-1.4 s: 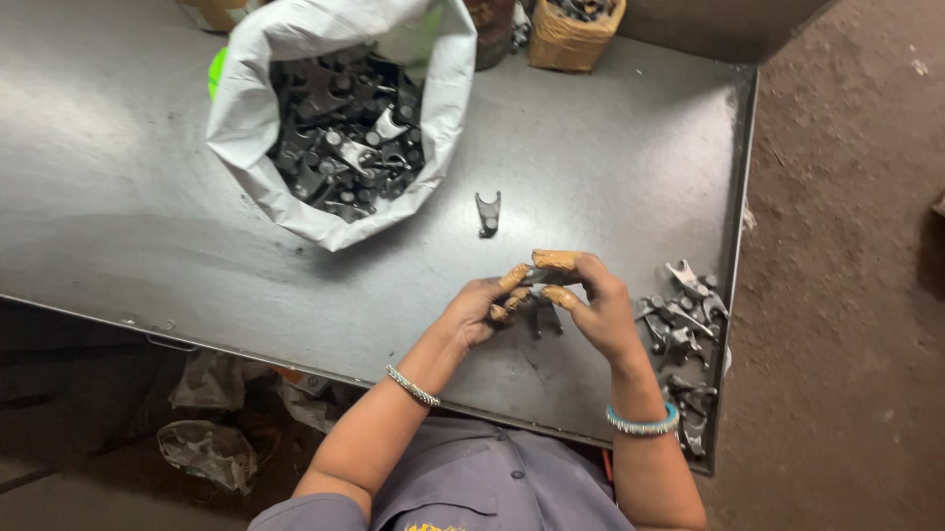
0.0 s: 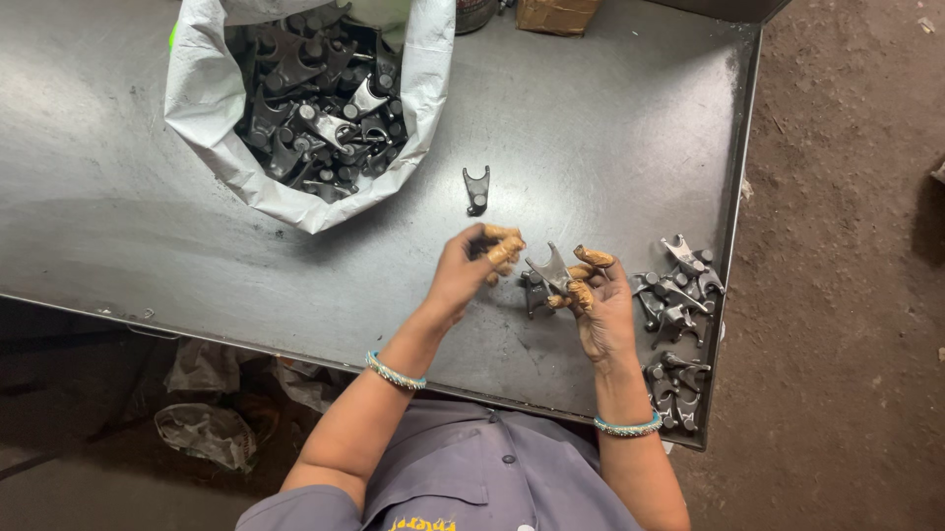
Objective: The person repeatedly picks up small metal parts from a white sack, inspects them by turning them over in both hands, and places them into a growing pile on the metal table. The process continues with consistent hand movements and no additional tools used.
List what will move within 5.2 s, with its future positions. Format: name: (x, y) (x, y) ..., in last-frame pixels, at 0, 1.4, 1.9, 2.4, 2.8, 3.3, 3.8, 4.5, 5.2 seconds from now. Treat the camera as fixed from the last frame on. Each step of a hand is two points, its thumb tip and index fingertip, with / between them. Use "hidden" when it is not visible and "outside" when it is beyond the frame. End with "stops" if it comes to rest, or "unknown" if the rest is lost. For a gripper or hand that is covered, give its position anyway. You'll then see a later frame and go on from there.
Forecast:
grey metal shift fork: (552, 271) outside hidden hidden hidden hidden hidden hidden hidden
dark metal shift fork: (533, 292) (524, 274) (559, 258) (543, 267) (506, 263) hidden hidden hidden hidden
dark metal shift fork: (475, 192) (475, 192) (475, 192) (475, 192) (475, 192) (468, 186) (499, 273) (518, 280) (542, 296)
left hand: (512, 246)/(516, 238) outside (573, 85)/(549, 46) (512, 269)/(506, 243) (491, 251)/(485, 227) (386, 194)/(378, 172) (499, 263)/(504, 247) (503, 267)/(509, 259) (529, 284)/(530, 284)
right hand: (572, 282)/(583, 254) (519, 286)/(525, 258) (576, 250)/(579, 224) (553, 256)/(547, 233) (527, 251)/(519, 249) (453, 200)/(476, 170) (525, 267)/(530, 248) (538, 296)/(544, 258) (571, 292)/(557, 295)

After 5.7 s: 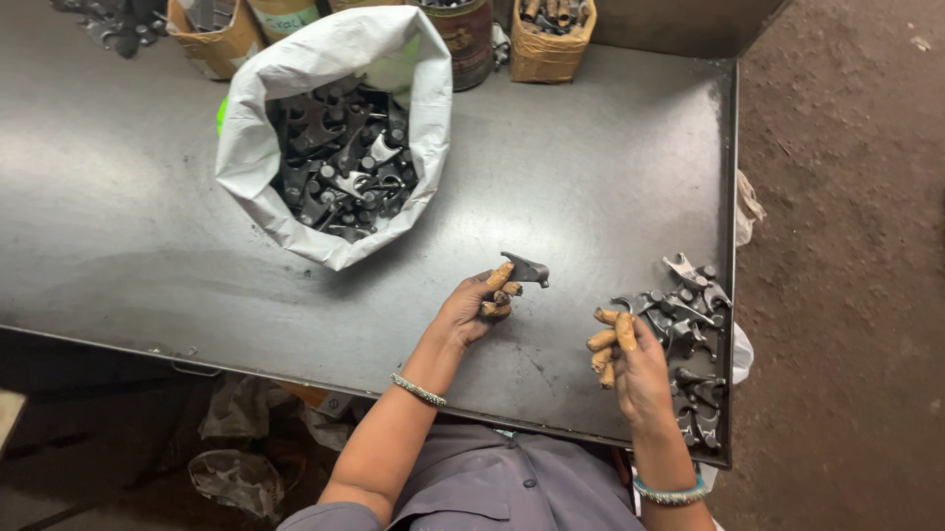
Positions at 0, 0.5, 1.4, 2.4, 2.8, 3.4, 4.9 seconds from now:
dark metal shift fork: (526, 270) (401, 170) hidden hidden hidden hidden hidden
dark metal shift fork: (636, 304) (636, 304) (636, 304) (566, 293) (557, 290) (560, 287) (584, 291)
left hand: (508, 260)/(516, 268) (384, 173)/(381, 167) (558, 298)/(551, 260) (556, 301)/(552, 281) (541, 287)/(547, 281) (539, 288)/(543, 273) (545, 283)/(555, 292)
right hand: (624, 319)/(601, 314) (657, 343)/(717, 292) (618, 334)/(660, 278) (585, 317)/(598, 288) (573, 307)/(601, 267) (565, 316)/(591, 272) (605, 303)/(600, 281)

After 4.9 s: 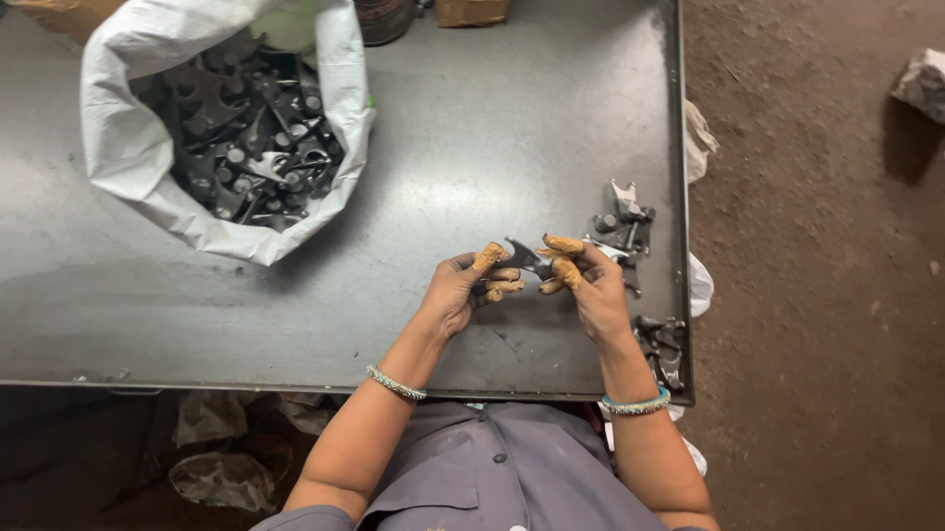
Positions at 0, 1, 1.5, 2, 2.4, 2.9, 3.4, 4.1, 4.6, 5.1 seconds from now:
shiny metal shift fork: hidden (568, 270) (568, 270) (568, 270) (568, 270) (568, 270) (568, 270) (552, 271) (492, 285) (471, 299)
right hand: (556, 263)/(549, 241) (589, 458)/(600, 437) (602, 438)/(612, 423) (600, 388)/(603, 380) (563, 367)/(582, 351) (569, 387)/(582, 376) (670, 349)/(698, 327) (566, 287)/(585, 266) (516, 283)/(529, 266) (490, 297)/(473, 263)

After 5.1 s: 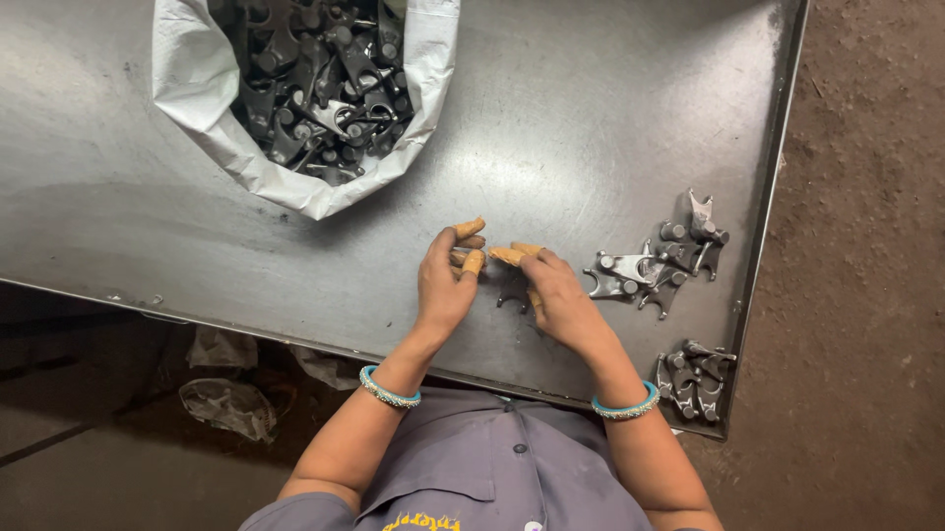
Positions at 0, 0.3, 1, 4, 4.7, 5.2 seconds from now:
shiny metal shift fork: (515, 292) (519, 276) (545, 269) hidden hidden hidden
left hand: (473, 261)/(475, 229) (476, 256)/(473, 229) (515, 264)/(520, 247) (298, 259)/(298, 238) (416, 225)/(385, 197) (538, 313)/(537, 251)
right hand: (535, 292)/(526, 256) (534, 304)/(544, 260) (575, 267)/(553, 271) unknown

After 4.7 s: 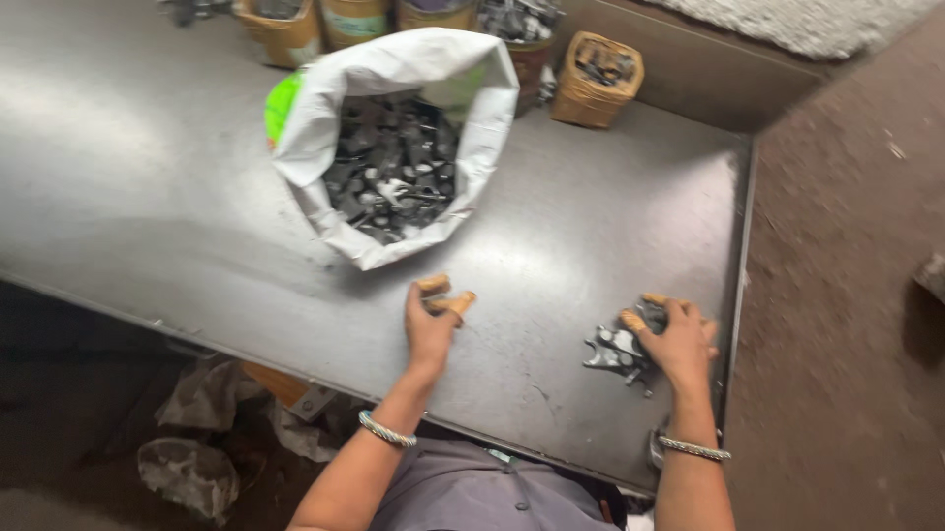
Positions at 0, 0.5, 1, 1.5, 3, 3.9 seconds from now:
dark metal shift fork: hidden (657, 457) (657, 457) (640, 423) (589, 418) hidden
left hand: (470, 298)/(443, 273) (571, 391)/(571, 333) (586, 401)/(597, 341) (563, 396)/(566, 359) (552, 378)/(557, 351) (594, 387)/(600, 330)
right hand: (626, 320)/(649, 294) (740, 419)/(758, 398) (705, 452)/(707, 427) (654, 421)/(665, 409) (582, 427)/(610, 407) (626, 402)/(654, 336)

